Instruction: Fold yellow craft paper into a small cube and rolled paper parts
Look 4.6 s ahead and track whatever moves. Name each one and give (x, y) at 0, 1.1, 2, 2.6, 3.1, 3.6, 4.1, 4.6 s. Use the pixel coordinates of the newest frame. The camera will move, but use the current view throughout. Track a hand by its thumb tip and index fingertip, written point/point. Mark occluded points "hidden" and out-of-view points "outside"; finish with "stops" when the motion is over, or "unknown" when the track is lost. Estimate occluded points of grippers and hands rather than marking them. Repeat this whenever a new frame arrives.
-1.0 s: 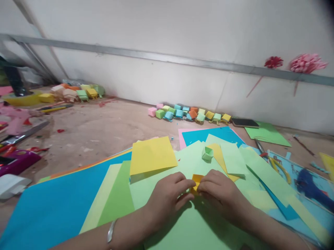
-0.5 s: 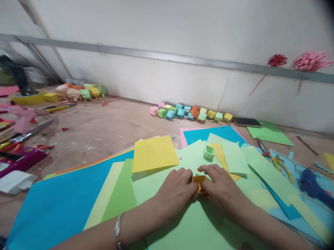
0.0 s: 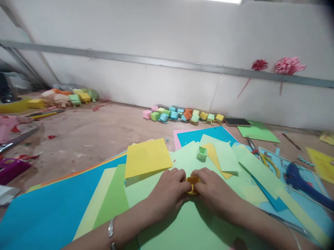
small yellow paper box: (193, 185) (198, 165) stops
folded light green paper: (226, 158) (226, 158) (238, 139) (247, 180) (258, 164) (258, 177) (262, 201) (262, 201)
yellow paper strip: (214, 156) (214, 156) (214, 156) (214, 156) (214, 156) (214, 156) (226, 167) hidden
left hand: (190, 194)/(185, 195) (181, 188)/(189, 175) (181, 192)/(186, 193) (182, 192)/(188, 196) (181, 195)/(186, 200) (181, 195)/(185, 197) (181, 197)/(187, 199) (193, 201)/(189, 173)
right hand: (194, 190)/(196, 191) (205, 169)/(200, 166) (246, 138)/(245, 122) (253, 177)/(249, 180) (260, 163)/(253, 164) (241, 168)/(232, 163) (216, 169)/(216, 163) (249, 182)/(242, 184)

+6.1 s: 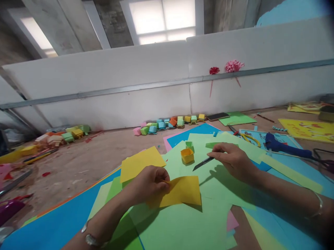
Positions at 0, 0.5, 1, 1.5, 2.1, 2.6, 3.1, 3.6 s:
yellow paper strip: (176, 192) (178, 193) (178, 192) (178, 194) (188, 194) (177, 188) stops
metal craft knife: (208, 160) (209, 164) (211, 163) (212, 168) (207, 181) (210, 185) (210, 187) (209, 193)
left hand: (171, 186)/(167, 187) (169, 186)/(169, 188) (168, 185)/(168, 188) (172, 185)/(171, 186) (188, 194)/(195, 186) (192, 210)/(197, 205) stops
right hand: (217, 155)/(208, 157) (221, 154)/(209, 157) (220, 154)/(211, 155) (219, 159)/(211, 159) (214, 174)/(208, 176) (219, 178)/(213, 183) (221, 180)/(212, 186) (219, 188)/(209, 192)

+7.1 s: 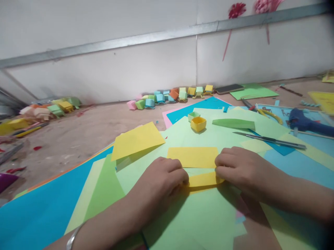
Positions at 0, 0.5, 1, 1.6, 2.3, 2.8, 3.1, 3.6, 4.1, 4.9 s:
yellow paper strip: (201, 181) (202, 182) (202, 183) (201, 183) (203, 183) (203, 177) (201, 162) (196, 158) (199, 136) (204, 136)
left hand: (179, 177)/(184, 187) (180, 177)/(181, 195) (181, 179)/(180, 197) (180, 191)/(179, 204) (189, 185)/(195, 181) (183, 174)/(192, 180) (175, 166)/(190, 163) (182, 153)/(187, 150) (189, 138)/(190, 143) (193, 136)/(189, 140)
right hand: (222, 170)/(229, 182) (220, 173)/(231, 185) (216, 191)/(228, 188) (220, 181)/(228, 192) (225, 184)/(229, 188) (222, 171)/(225, 178) (233, 177)/(223, 177) (218, 170)/(214, 174) (232, 134)/(219, 126) (217, 130)/(218, 137)

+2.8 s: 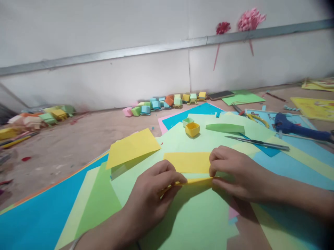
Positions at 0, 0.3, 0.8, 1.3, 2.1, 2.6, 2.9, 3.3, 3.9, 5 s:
yellow paper strip: (196, 181) (194, 167) (190, 162) (193, 141) (198, 141) (199, 141) (199, 141) (199, 143) (197, 145) (196, 146)
left hand: (177, 179)/(186, 184) (170, 171)/(184, 168) (176, 159)/(181, 155) (183, 143)/(185, 148) (187, 141)/(184, 145) (190, 144)/(186, 148) (190, 143)/(186, 150) (188, 142)/(182, 154) (180, 143)/(186, 146) (184, 147)/(186, 152)
right hand: (214, 174)/(217, 180) (222, 179)/(214, 180) (210, 173)/(207, 177) (223, 138)/(210, 131) (209, 135)/(210, 141) (211, 134)/(209, 139) (210, 134)/(208, 139) (211, 134)/(208, 137) (212, 137)/(212, 142) (211, 141)/(210, 145)

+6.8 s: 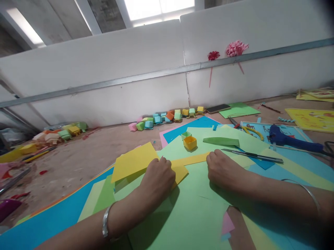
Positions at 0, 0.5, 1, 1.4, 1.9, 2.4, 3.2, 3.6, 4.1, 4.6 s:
yellow paper strip: (190, 160) (198, 158) (192, 159) (190, 158) (191, 157) (191, 160) stops
yellow paper strip: (179, 174) (168, 173) (156, 171) (146, 170) stops
left hand: (164, 172)/(164, 181) (189, 173)/(191, 163) (181, 165)/(184, 153) (165, 154)/(174, 147) (177, 161)/(181, 161) (177, 165)/(177, 171) (180, 167)/(180, 174) (180, 165)/(178, 170) (180, 164)/(177, 169) (180, 165)/(183, 168)
right hand: (214, 169)/(219, 176) (221, 168)/(224, 176) (205, 156)/(198, 150) (210, 152)/(208, 157) (208, 155)/(204, 157) (204, 159)/(204, 163) (203, 163)/(207, 169) (203, 162)/(208, 169) (205, 163)/(209, 167) (199, 165)/(202, 170)

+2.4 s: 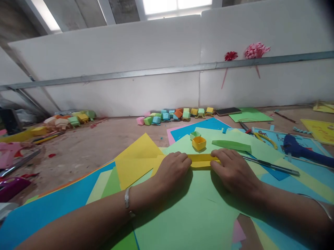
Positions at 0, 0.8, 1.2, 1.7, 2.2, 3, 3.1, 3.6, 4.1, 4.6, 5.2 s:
yellow paper strip: (200, 161) (200, 164) (200, 164) (200, 164) (200, 163) (204, 164) (202, 164) (199, 164) (194, 160) (196, 164) (200, 170)
left hand: (185, 164)/(185, 170) (188, 167)/(187, 174) (188, 164)/(185, 169) (188, 164)/(185, 169) (187, 165)/(191, 168) (202, 186)/(201, 171) (198, 182)/(193, 174) (184, 179)/(175, 186) (199, 187)/(194, 177) (194, 173)/(192, 179) (185, 169)/(190, 176)
right hand: (215, 161)/(213, 166) (212, 166)/(216, 172) (212, 165)/(216, 172) (214, 166)/(218, 170) (209, 167)/(211, 173) (228, 184)/(229, 184) (228, 184)/(232, 186) (226, 181)/(231, 191) (223, 164)/(213, 159) (212, 186)/(203, 191) (214, 166)/(213, 173)

